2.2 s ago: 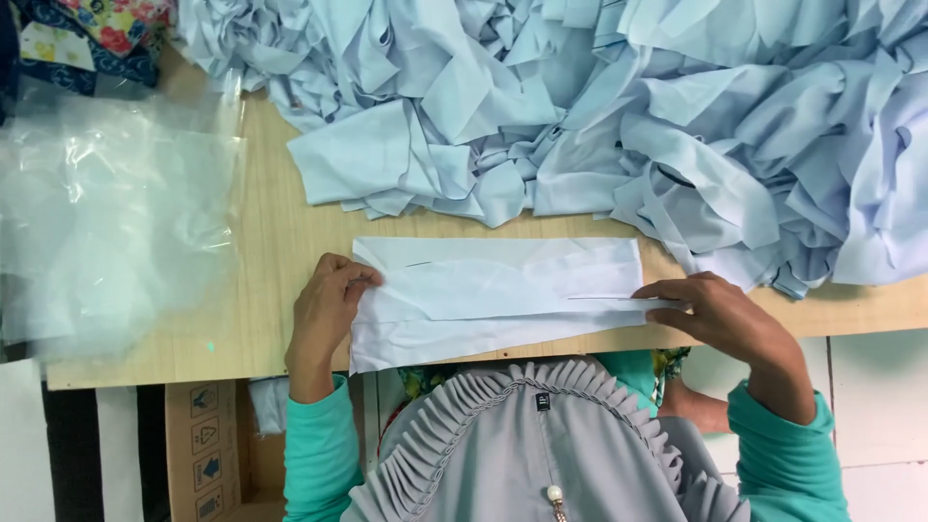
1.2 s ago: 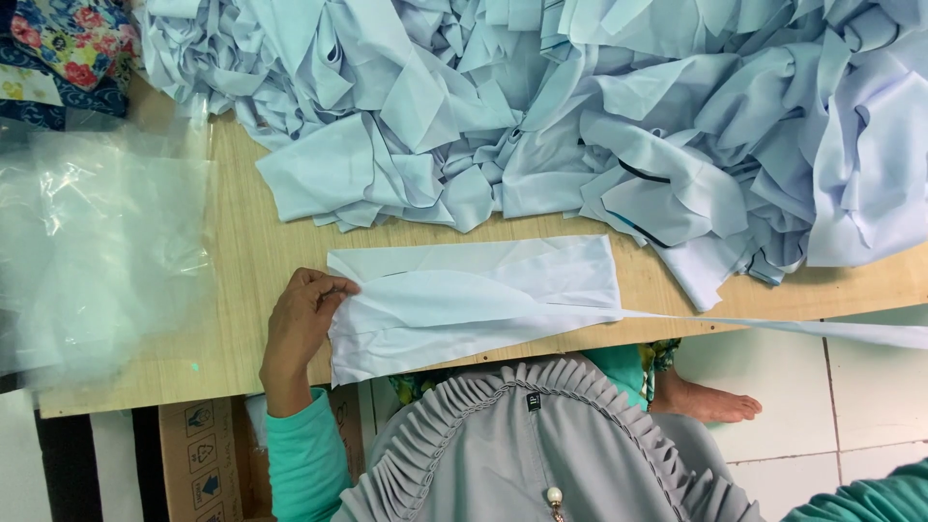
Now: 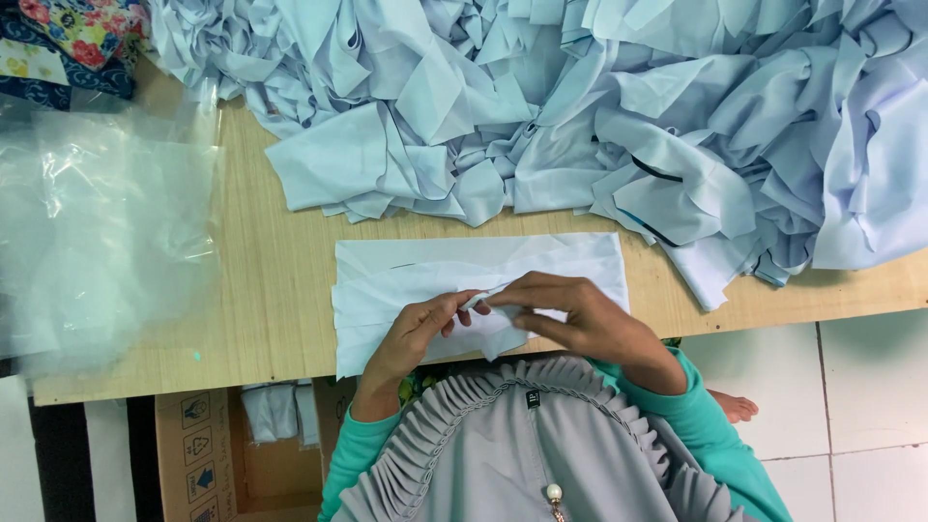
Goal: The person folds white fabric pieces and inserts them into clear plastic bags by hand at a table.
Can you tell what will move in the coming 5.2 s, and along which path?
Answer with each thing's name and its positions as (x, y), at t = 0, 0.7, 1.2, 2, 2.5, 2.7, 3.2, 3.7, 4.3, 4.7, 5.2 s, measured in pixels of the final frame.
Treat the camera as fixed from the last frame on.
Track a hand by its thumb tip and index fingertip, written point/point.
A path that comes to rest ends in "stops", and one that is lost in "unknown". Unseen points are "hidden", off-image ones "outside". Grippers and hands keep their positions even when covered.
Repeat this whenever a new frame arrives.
left hand: (443, 299)/(473, 290) (475, 299)/(475, 290) (432, 293)/(437, 287) (350, 254)/(339, 241) (349, 268)/(345, 264) (350, 284)/(344, 282) (351, 314)/(359, 289) (349, 318)/(365, 305) (350, 322)/(367, 315) (350, 319)/(368, 315) (380, 310)/(366, 314)
right hand: (516, 321)/(486, 297) (588, 281)/(565, 257) (601, 283)/(592, 267) (637, 248)/(635, 229) (617, 251)/(620, 224) (620, 250)/(622, 234) (628, 251)/(620, 237) (623, 248)/(612, 233) (624, 248)/(614, 235) (624, 249)/(615, 241) (628, 250)/(618, 245)

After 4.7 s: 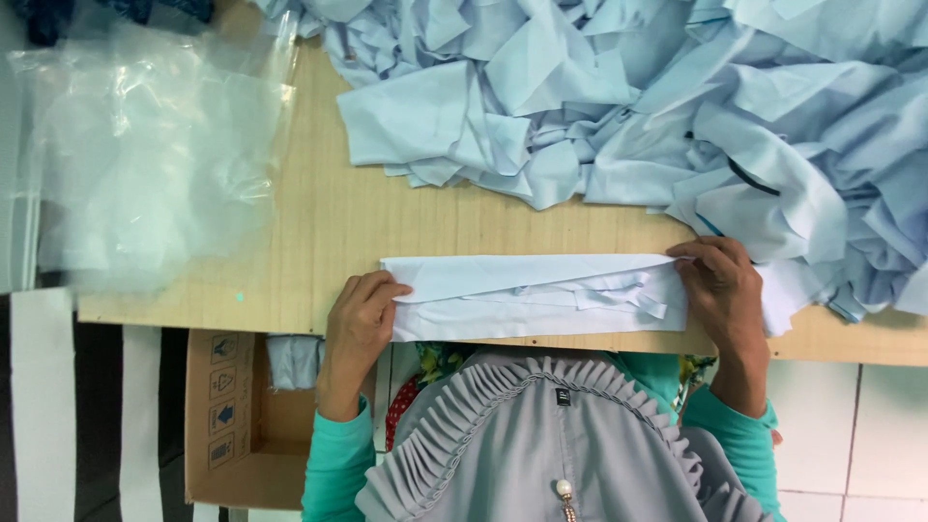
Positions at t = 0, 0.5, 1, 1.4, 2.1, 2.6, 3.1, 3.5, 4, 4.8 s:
left hand: (389, 293)/(406, 292) (419, 289)/(404, 290) (419, 289)/(408, 277) (421, 287)/(409, 276) (423, 286)/(411, 274) (422, 288)/(410, 277) (423, 288)/(412, 277) (425, 289)/(413, 277) (431, 293)/(417, 270) (435, 294)/(438, 271)
right hand: (681, 264)/(674, 254) (687, 267)/(678, 260) (671, 262)/(684, 254) (666, 267)/(694, 267) (666, 272)/(652, 244) (656, 280)/(661, 220) (644, 276)/(670, 229) (636, 277)/(661, 273) (670, 260)/(681, 254) (672, 256)/(656, 238)

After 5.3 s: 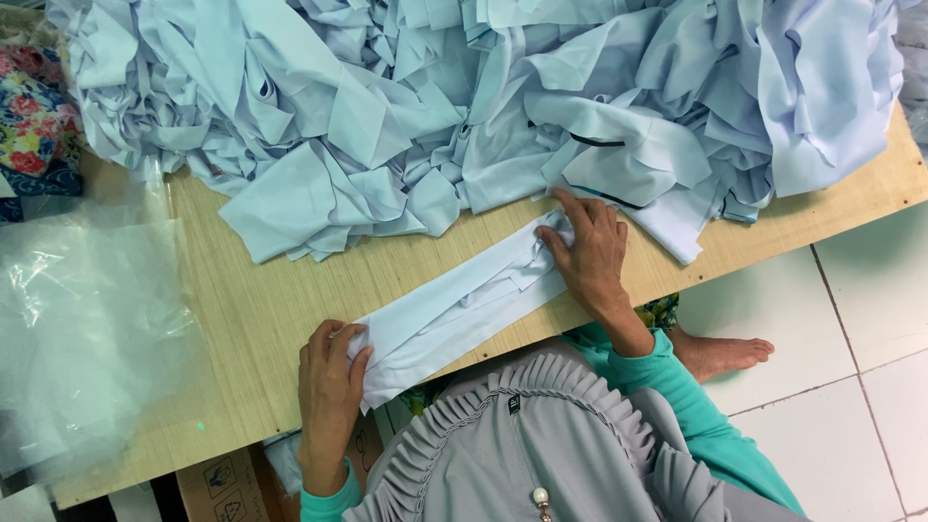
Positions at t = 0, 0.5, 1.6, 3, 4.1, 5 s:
left hand: (366, 351)/(361, 329) (369, 351)/(362, 328) (367, 352)/(363, 332) (370, 353)/(369, 332) (377, 350)/(425, 297) (398, 353)/(458, 287)
right hand: (541, 229)/(553, 199) (547, 231)/(553, 231) (533, 252)/(546, 249) (540, 250)/(538, 244) (524, 247)/(505, 254) (508, 251)/(496, 257)

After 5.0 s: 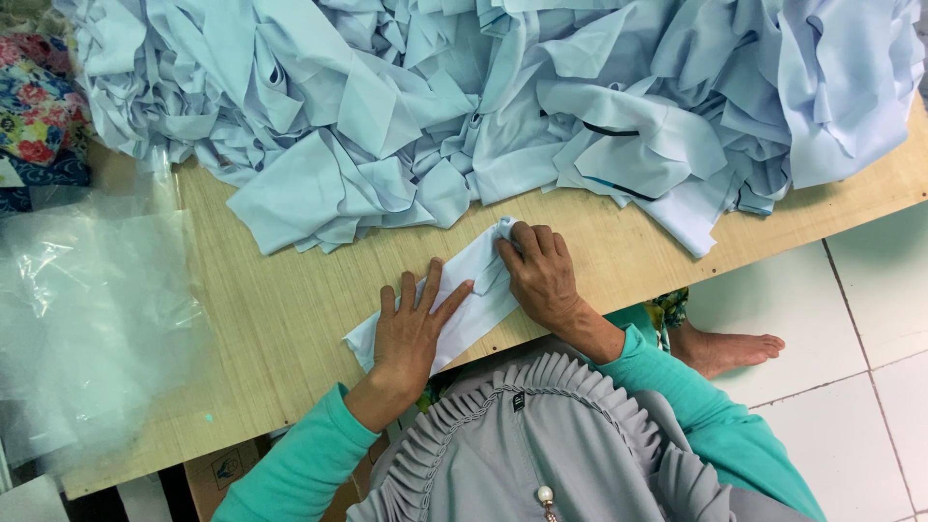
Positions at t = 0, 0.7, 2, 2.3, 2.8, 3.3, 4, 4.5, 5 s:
white fabric piece with ties: (448, 300) (449, 301) (442, 303) (436, 308) stops
left hand: (404, 345)/(465, 280) (404, 346)/(465, 280) (405, 346)/(465, 279) (411, 342)/(465, 281) (419, 341)/(468, 282) (424, 341)/(465, 281) (417, 341)/(464, 282) (419, 339)/(458, 281) (419, 343)/(448, 293)
right hand: (516, 245)/(504, 251) (513, 248)/(512, 214) (510, 251)/(489, 242) (490, 271)/(458, 253) (491, 278)/(472, 232) (473, 263)/(471, 254) (476, 259)/(471, 236) (464, 266)/(452, 264) (459, 284)/(428, 273)

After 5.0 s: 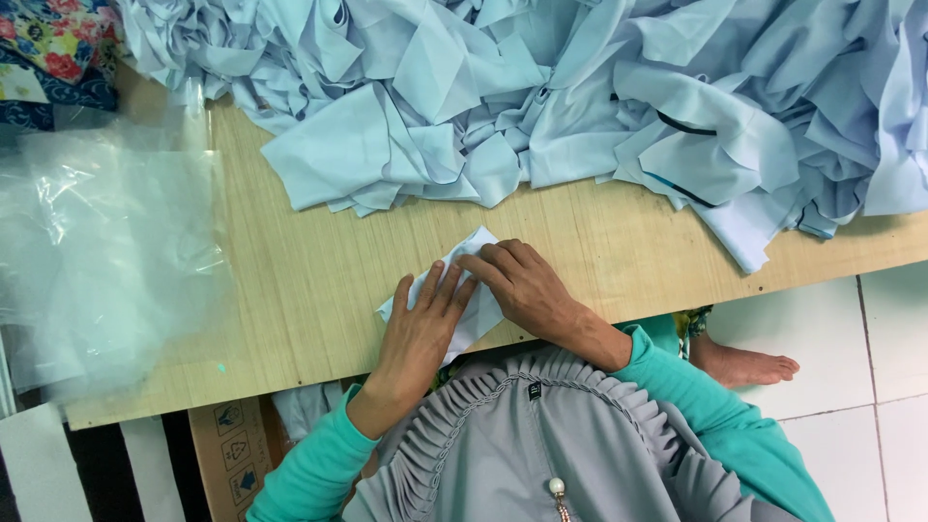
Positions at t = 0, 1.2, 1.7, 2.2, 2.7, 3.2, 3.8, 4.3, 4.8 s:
left hand: (435, 323)/(473, 277) (421, 321)/(424, 311) (424, 324)/(420, 317) (438, 330)/(433, 322) (435, 313)/(458, 282) (444, 315)/(465, 284) (440, 314)/(466, 277) (441, 317)/(469, 277) (457, 295)/(448, 265)
right hand: (486, 269)/(458, 254) (486, 278)/(460, 260) (483, 279)/(458, 260) (479, 282)/(455, 262) (482, 280)/(461, 259) (491, 279)/(452, 244) (495, 275)/(443, 231) (486, 285)/(500, 260) (485, 257)/(473, 246)

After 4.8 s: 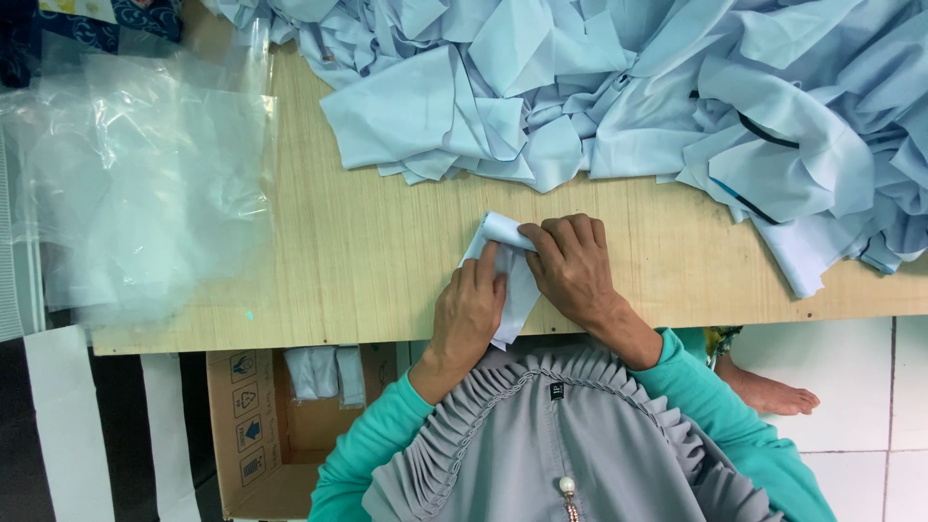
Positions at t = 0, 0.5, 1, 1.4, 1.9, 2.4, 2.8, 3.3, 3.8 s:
left hand: (500, 274)/(496, 243) (504, 273)/(501, 253) (517, 282)/(510, 271) (474, 298)/(492, 278) (494, 306)/(494, 299) (507, 307)/(506, 304) (511, 306)/(508, 304) (512, 315)/(514, 309) (478, 258)/(481, 216)
right hand: (534, 239)/(525, 227) (526, 239)/(516, 234) (519, 247)/(507, 241) (520, 257)/(505, 244) (521, 258)/(505, 245) (520, 257)/(505, 246) (515, 267)/(500, 251) (489, 257)/(495, 219) (487, 255)/(497, 225)

